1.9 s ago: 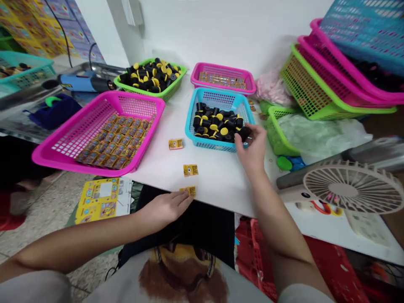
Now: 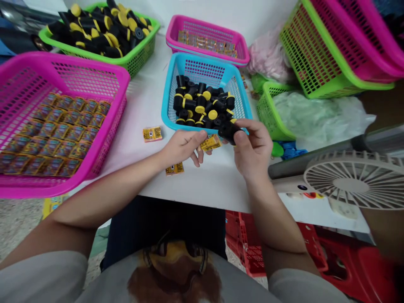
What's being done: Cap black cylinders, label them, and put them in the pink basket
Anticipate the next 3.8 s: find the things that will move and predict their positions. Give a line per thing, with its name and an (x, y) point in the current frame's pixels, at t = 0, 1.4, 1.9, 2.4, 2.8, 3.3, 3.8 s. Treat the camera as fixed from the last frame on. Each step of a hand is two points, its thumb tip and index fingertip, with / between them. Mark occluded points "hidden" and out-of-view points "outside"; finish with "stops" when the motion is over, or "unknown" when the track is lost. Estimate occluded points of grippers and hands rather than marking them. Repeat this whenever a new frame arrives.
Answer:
black cylinder with yellow cap: (229, 131) (216, 138) (215, 130) (196, 139) (196, 150) (192, 162) (193, 154)
yellow printed label sleeve: (210, 143) (204, 140) (202, 133) hidden hidden hidden hidden
left hand: (210, 131)/(209, 149) (214, 148)/(210, 126) (210, 149)/(202, 116) (211, 153)/(204, 117) (212, 167)/(216, 135) (211, 181)/(224, 135) (215, 166)/(207, 127)
right hand: (237, 135)/(232, 124) (216, 140)/(215, 134) (232, 141)/(223, 127) (202, 156)/(191, 139) (195, 161)/(192, 153) (194, 176)/(185, 168) (196, 163)/(187, 163)

